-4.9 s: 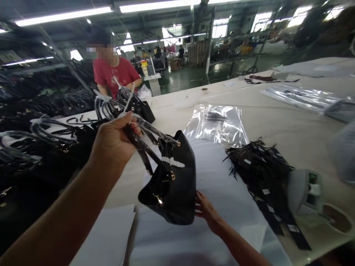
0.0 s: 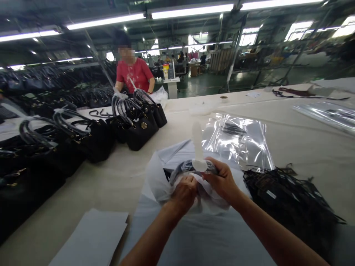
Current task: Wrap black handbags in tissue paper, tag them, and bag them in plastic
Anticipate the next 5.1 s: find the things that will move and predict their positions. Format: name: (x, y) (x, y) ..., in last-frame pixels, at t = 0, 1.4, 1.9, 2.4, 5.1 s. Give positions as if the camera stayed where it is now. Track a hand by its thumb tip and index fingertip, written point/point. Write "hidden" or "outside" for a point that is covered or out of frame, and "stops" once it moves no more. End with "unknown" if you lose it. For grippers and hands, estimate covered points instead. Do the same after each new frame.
black handbag with gold emblem: (191, 183) hidden hidden (191, 247) (190, 237)
white tissue paper sheet: (191, 192) (184, 188) (177, 192) (187, 265) (189, 254)
right hand: (200, 172)/(204, 176) (197, 154)/(196, 155) (194, 194)/(189, 196) outside unknown

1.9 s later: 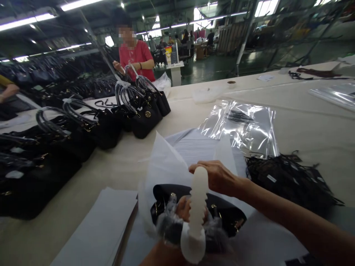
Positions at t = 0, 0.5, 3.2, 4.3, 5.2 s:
black handbag with gold emblem: hidden (192, 218) (191, 208) (191, 209) (189, 201)
white tissue paper sheet: (180, 174) (188, 229) (190, 221) (192, 217) (189, 209)
right hand: (194, 174)/(190, 176) (195, 236)/(190, 231) unknown

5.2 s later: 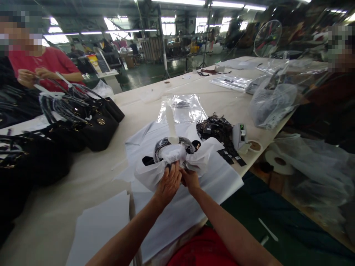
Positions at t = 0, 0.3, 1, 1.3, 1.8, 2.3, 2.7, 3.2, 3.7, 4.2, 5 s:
black handbag with gold emblem: (172, 160) (171, 160) (180, 160) (170, 161) (172, 162) stops
white tissue paper sheet: (175, 166) (176, 164) (187, 167) (179, 167) (180, 168) stops
black hang tag with string: hidden hidden hidden hidden hidden (236, 144) (229, 164) (224, 179) (211, 179) (204, 186) (194, 191)
left hand: (178, 178)/(180, 169) (177, 179)/(180, 167) (176, 147)/(166, 135) (172, 137)/(165, 140) unknown
right hand: (178, 168)/(182, 178) (181, 175)/(186, 184) (216, 150)/(214, 149) (223, 158)/(222, 159) (224, 147)/(224, 147) (237, 142)/(233, 139) (238, 169)/(229, 163) (233, 186)/(225, 178) (211, 172)/(207, 176) (205, 177)/(202, 180) (197, 189)/(197, 191)

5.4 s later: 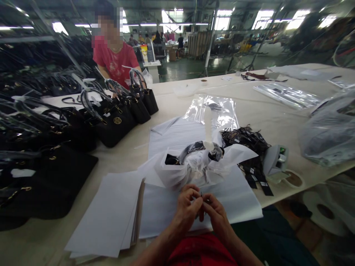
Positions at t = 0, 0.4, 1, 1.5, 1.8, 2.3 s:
black hang tag with string: (201, 203) (201, 212) (187, 180) (182, 176) (180, 177) (180, 178)
left hand: (199, 201)/(200, 205) (181, 178)/(183, 170) (189, 194)/(193, 188) (178, 169)/(183, 169) (175, 171)/(177, 173) (174, 174)/(174, 173)
right hand: (202, 201)/(202, 205) (202, 200)/(199, 205) (185, 169)/(183, 171) (185, 170)/(181, 171) (186, 174)/(186, 174) (186, 175)/(187, 176)

